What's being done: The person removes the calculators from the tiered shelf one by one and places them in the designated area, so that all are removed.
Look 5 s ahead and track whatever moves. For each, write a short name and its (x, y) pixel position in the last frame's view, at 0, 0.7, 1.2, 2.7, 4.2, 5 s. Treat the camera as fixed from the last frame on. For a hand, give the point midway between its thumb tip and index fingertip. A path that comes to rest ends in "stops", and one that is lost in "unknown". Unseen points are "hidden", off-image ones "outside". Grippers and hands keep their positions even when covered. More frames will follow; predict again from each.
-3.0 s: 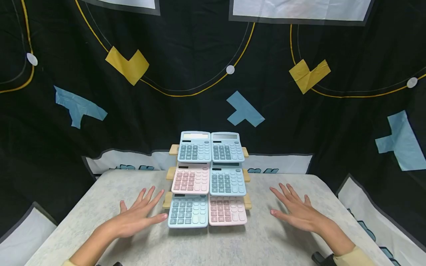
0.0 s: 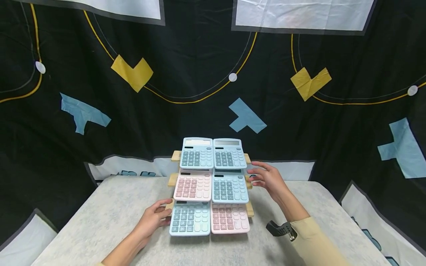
light blue calculator: (229, 153) (229, 153) (229, 153) (232, 155) (248, 154) (263, 157)
right hand: (247, 165) (242, 160) (240, 160) (242, 162) (260, 162) (276, 165)

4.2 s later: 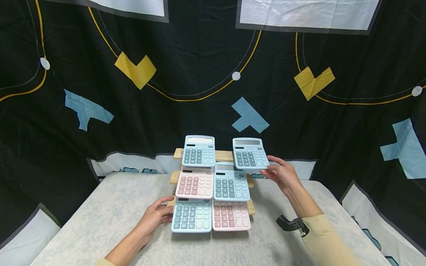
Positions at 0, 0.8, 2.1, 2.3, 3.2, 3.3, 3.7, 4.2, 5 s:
light blue calculator: (250, 153) (265, 156) (288, 171) (289, 172) (292, 182) (292, 183) (293, 187) stops
right hand: (262, 161) (277, 164) (299, 178) (300, 181) (305, 191) (305, 192) (307, 194) stops

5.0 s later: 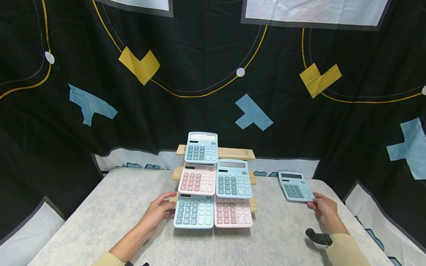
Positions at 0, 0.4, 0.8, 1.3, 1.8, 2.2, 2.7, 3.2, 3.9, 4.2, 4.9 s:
right hand: (309, 197) (310, 197) (314, 195) (308, 188) (298, 181) (290, 176) (280, 169) (269, 164) (254, 160) (246, 159) (233, 156)

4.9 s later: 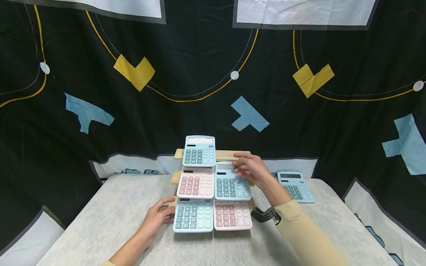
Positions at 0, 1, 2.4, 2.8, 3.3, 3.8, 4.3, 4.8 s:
light blue calculator: (199, 151) (199, 151) (200, 151) (200, 151) (202, 151) (204, 152) (209, 150) (218, 148)
right hand: (230, 158) (215, 158) (208, 158) (209, 158) (211, 158) (214, 158) (220, 157) (228, 155)

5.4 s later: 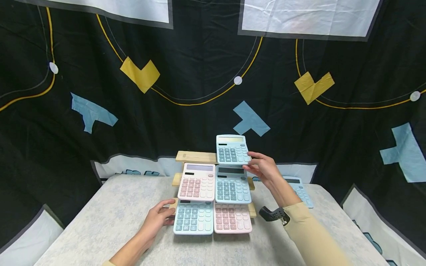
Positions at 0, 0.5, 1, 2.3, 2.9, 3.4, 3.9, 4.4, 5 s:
light blue calculator: (233, 150) (245, 150) (256, 151) (277, 163) (275, 174) (270, 182) (267, 186) stops
right hand: (243, 156) (255, 157) (266, 158) (287, 171) (283, 183) (278, 191) (275, 195) (273, 197) (275, 198)

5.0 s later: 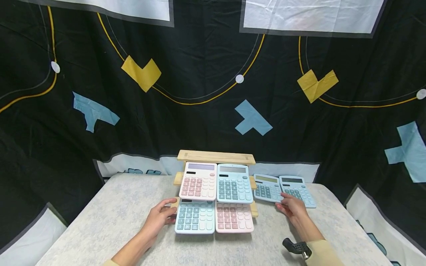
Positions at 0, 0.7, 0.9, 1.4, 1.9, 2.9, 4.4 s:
right hand: (277, 198) (281, 199) (283, 199) (286, 202) (305, 203) (308, 200) (273, 200)

